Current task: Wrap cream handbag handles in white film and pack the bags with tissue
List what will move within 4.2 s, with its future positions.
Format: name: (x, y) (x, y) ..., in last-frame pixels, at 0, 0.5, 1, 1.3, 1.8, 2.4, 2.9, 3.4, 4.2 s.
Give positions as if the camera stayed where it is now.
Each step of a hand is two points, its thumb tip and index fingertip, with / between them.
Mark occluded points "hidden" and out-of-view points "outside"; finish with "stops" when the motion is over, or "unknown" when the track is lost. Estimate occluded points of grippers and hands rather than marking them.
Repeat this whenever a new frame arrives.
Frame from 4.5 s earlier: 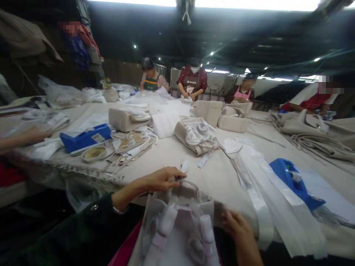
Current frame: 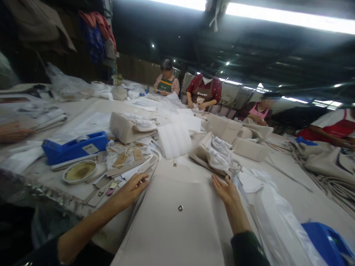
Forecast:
cream handbag with flap: (175, 218) (181, 233) (191, 235) (189, 235) (190, 239) (187, 232) (188, 233) (188, 231) (199, 190)
left hand: (148, 180)/(149, 176) (156, 186)/(165, 185) (173, 195)/(173, 185) (172, 195)/(180, 183) (168, 194)/(178, 187) (200, 232)/(198, 197) (200, 241)/(207, 209) (199, 211)/(197, 185) (215, 193)/(214, 192)
right hand: (223, 177)/(217, 174) (215, 228)/(213, 215) (239, 229)/(239, 213) (221, 215)/(218, 203) (193, 223)/(184, 204) (196, 218)/(188, 212) (212, 197)/(203, 191) (213, 188)/(214, 182) (221, 187)/(217, 186)

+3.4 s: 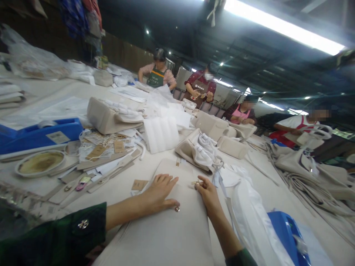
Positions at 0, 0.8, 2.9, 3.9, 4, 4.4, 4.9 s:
cream handbag with flap: (166, 225) (182, 185) (184, 167) (188, 194) (185, 205) (182, 214) (172, 218)
left hand: (179, 206)/(180, 180) (197, 188)/(196, 187) (197, 193)/(193, 190) unknown
right hand: (196, 183)/(197, 177) (203, 182)/(200, 181) unknown

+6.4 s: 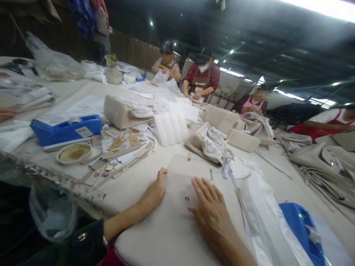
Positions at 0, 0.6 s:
left hand: (161, 189)/(167, 174) (191, 199)/(196, 183)
right hand: (192, 205)/(192, 182) (179, 211)/(173, 201)

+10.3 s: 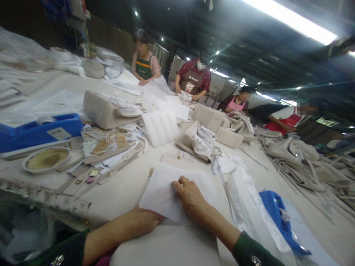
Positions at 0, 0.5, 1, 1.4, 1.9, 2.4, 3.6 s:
cream handbag with flap: (169, 233) (170, 227) (171, 221) (170, 225) (170, 228) (168, 229) (170, 222)
white tissue sheet: (175, 194) (176, 195) (176, 194) (176, 195) (174, 196) (175, 200) (181, 204)
right hand: (182, 192)/(173, 188) (176, 195)/(169, 184) (171, 202)/(165, 184) (171, 203)/(166, 185) (169, 204)/(166, 184) (168, 204)/(166, 185) (183, 195)/(189, 184)

